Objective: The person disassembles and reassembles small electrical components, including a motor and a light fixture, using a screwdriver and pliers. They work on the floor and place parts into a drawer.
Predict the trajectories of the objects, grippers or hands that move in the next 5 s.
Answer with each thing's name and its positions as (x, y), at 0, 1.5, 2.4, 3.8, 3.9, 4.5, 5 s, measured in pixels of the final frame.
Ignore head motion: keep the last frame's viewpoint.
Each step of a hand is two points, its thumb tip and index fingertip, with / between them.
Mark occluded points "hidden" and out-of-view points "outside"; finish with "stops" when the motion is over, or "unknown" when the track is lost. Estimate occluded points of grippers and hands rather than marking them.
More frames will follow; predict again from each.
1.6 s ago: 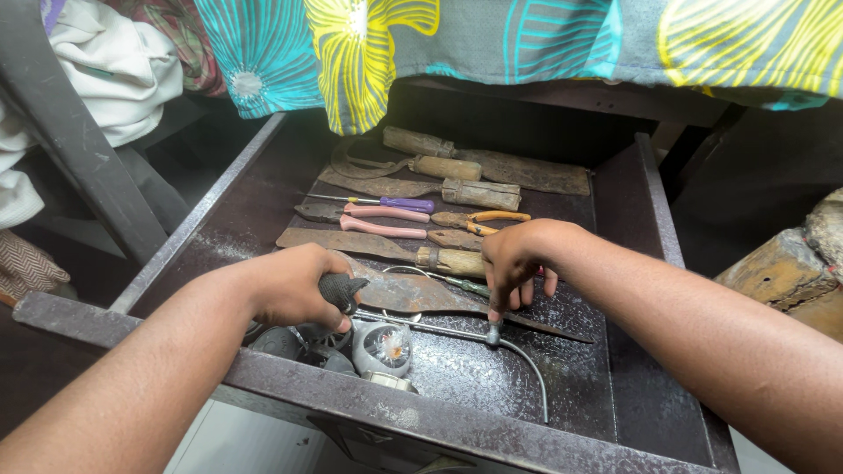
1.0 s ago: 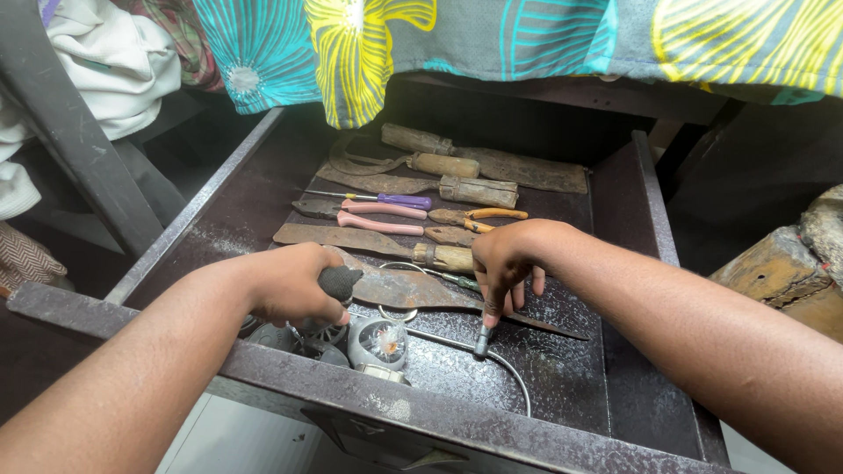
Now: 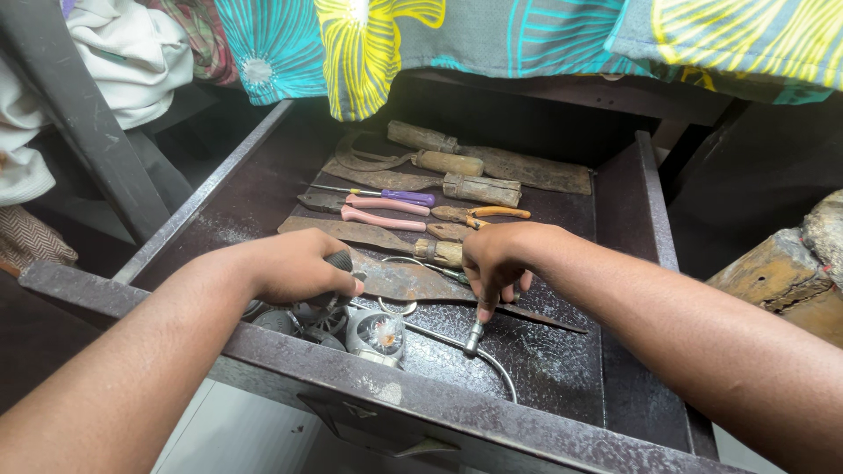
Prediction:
dark grey rag with pale edging: (341, 267) (253, 178) outside hidden hidden outside outside
bent metal tube with fitting: (473, 342) (486, 323) hidden hidden hidden hidden hidden
left hand: (358, 292)/(348, 276) (282, 168)/(249, 165) outside outside outside outside outside
right hand: (483, 321)/(488, 300) (427, 278)/(445, 257) outside outside outside outside outside

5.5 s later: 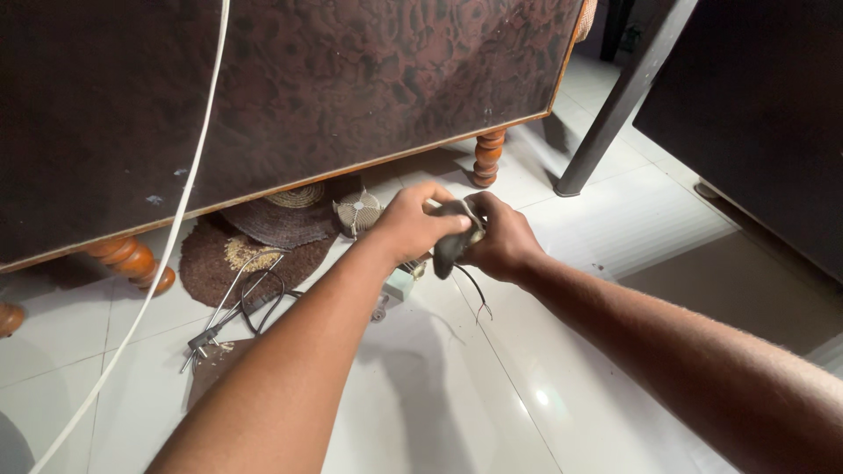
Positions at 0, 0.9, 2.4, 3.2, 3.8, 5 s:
dark grey rag with pale edging: (449, 240) (433, 231) (436, 241) (414, 219) (430, 232) (436, 209)
ribbed brass cylindrical fixture with black wire: (472, 228) (460, 219) (461, 230) (447, 218) (457, 221) (455, 204)
left hand: (466, 223)/(454, 207) (428, 216)/(418, 199) (459, 218)/(464, 209) (428, 208)/(420, 195) (442, 211)/(439, 196) (427, 179)/(433, 170)
right hand: (449, 258)/(467, 208) (460, 204)/(449, 210) (447, 247)/(456, 217) (426, 242)/(444, 218) (465, 201)/(450, 197) (464, 172)/(436, 210)

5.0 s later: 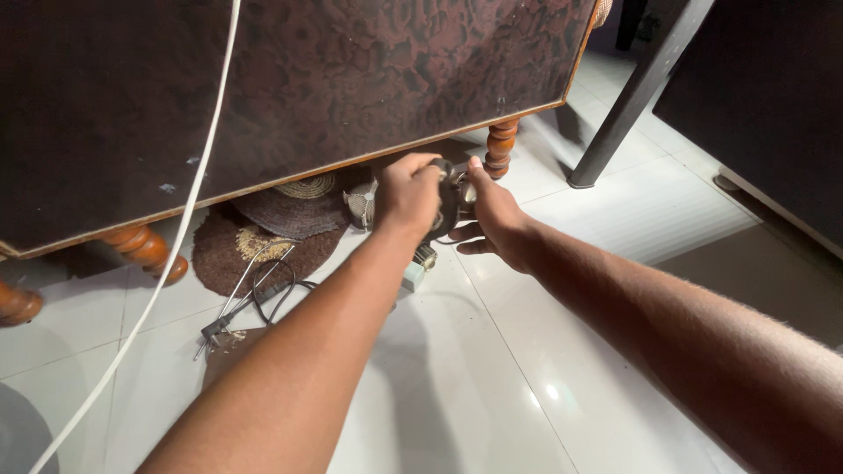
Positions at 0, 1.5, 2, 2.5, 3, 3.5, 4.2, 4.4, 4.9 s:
dark grey rag with pale edging: (445, 200) (443, 205) (429, 217) (386, 190) (457, 215) (423, 235) (438, 209) (457, 176) (454, 179)
ribbed brass cylindrical fixture with black wire: (465, 195) (462, 223) (464, 225) (471, 232) (462, 232) (460, 225) (468, 208) stops
left hand: (436, 169)/(443, 160) (460, 244)/(431, 210) (439, 244)/(431, 217) (403, 199)/(389, 193) (457, 222)/(466, 211) (406, 236)/(413, 225) (431, 182)/(432, 183) (465, 185)/(450, 163) (468, 186)/(464, 172)
right hand: (474, 161)/(445, 201) (466, 193)/(453, 213) (458, 247)/(464, 222) (462, 249)/(471, 229) (442, 248)/(453, 233) (453, 246)/(461, 216) (468, 190)/(463, 205) (470, 188)/(457, 199) (477, 157)/(439, 186)

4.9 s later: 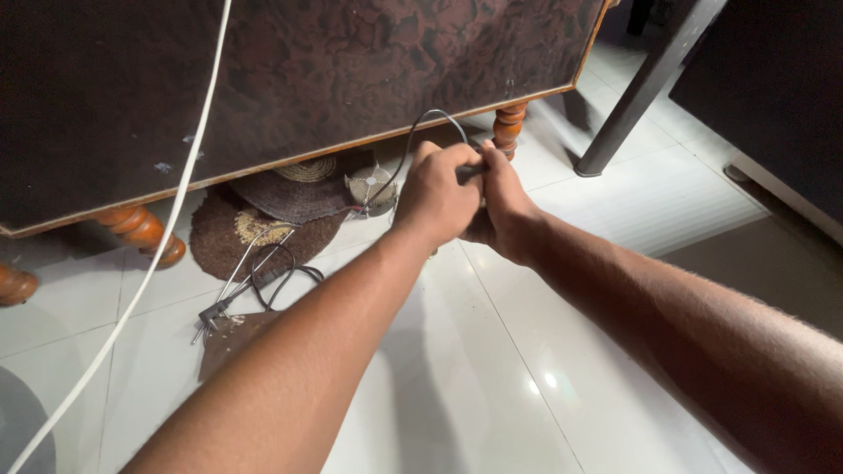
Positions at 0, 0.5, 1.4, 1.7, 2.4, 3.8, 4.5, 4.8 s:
dark grey rag with pale edging: (469, 172) (457, 163) (462, 199) (482, 212) (474, 195) (460, 202) (457, 203) (471, 200)
ribbed brass cylindrical fixture with black wire: (481, 204) (480, 192) (486, 187) (503, 192) (487, 218) (514, 209) (491, 205) (510, 223)
left hand: (483, 179)/(479, 165) (465, 167)/(459, 169) (462, 179)/(462, 173) (493, 198)/(482, 183) (477, 195)/(467, 187) (454, 201)/(450, 189) (450, 197)/(456, 187) (448, 185)/(453, 192)
right hand: (493, 149)/(452, 179) (488, 148)/(468, 194) (500, 161)/(482, 177) (514, 179)/(491, 184) (489, 166)/(467, 195) (507, 209)/(507, 181) (474, 227)/(489, 228) (484, 250)/(499, 232)

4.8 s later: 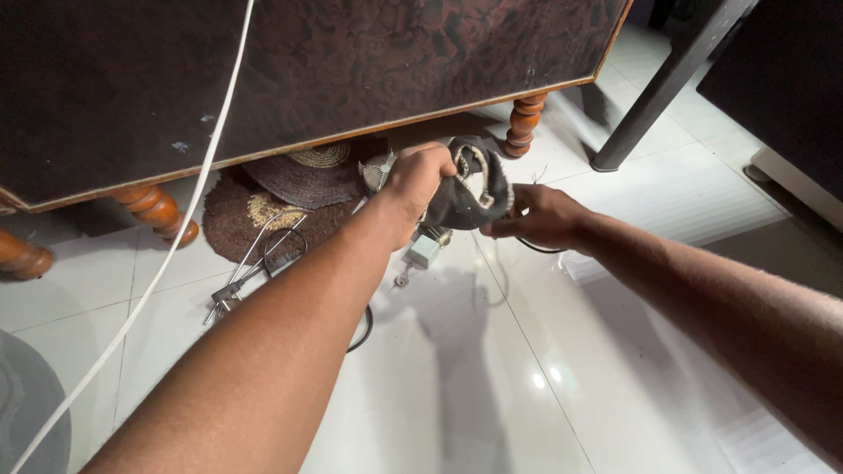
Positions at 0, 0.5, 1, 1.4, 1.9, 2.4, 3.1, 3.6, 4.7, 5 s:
dark grey rag with pale edging: (472, 183) (461, 169) (495, 176) (483, 180) (496, 179) (454, 197) (455, 201) (450, 190) (446, 201) (431, 223)
ribbed brass cylindrical fixture with black wire: (510, 208) (493, 208) (506, 199) (501, 201) (510, 196) (486, 182) (490, 177) (494, 189) (481, 193) (472, 206)
left hand: (449, 166)/(454, 174) (443, 143)/(445, 134) (491, 197)/(487, 175) (488, 186)/(470, 173) (485, 194)/(487, 176) (449, 178)/(439, 175) (439, 201)/(435, 178) (431, 178)/(433, 160) (457, 193)/(455, 185) (448, 210)/(443, 211)
right hand: (483, 235)/(498, 217) (476, 234)/(495, 217) (479, 221)/(493, 204) (477, 229)/(497, 205) (485, 210)/(503, 195) (469, 205)/(485, 181) (472, 178)/(486, 180) (497, 164)/(487, 183) (475, 198)/(485, 195) (455, 232)/(464, 208)

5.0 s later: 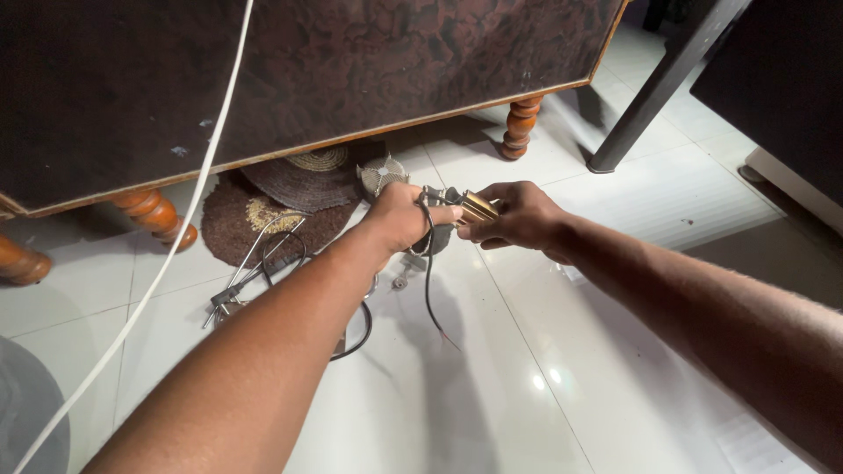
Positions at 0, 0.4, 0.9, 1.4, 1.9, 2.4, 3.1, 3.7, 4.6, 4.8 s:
dark grey rag with pale edging: (436, 226) (435, 232) (418, 232) (440, 227) (394, 202) (445, 167) (428, 218) (417, 235) (477, 232) (445, 202)
ribbed brass cylindrical fixture with black wire: (477, 208) (474, 210) (467, 206) (471, 207) (476, 203) (479, 211) (490, 191) (546, 160) (509, 207) (524, 200)
left hand: (453, 212)/(449, 214) (456, 216)/(453, 220) (437, 202)/(432, 219) (453, 208)/(449, 210) (400, 195)/(390, 191) (452, 167)/(445, 177) (444, 198)/(432, 198) (432, 218)/(420, 227) (485, 208)/(470, 205) (445, 176)/(437, 181)
right hand: (460, 235)/(469, 211) (471, 236)/(486, 196) (469, 221)/(470, 202) (471, 234)/(467, 196) (477, 223)/(472, 205) (475, 230)/(475, 220) (482, 205)/(474, 200) (535, 168)/(538, 164) (495, 153)/(496, 183) (524, 158)/(509, 179)

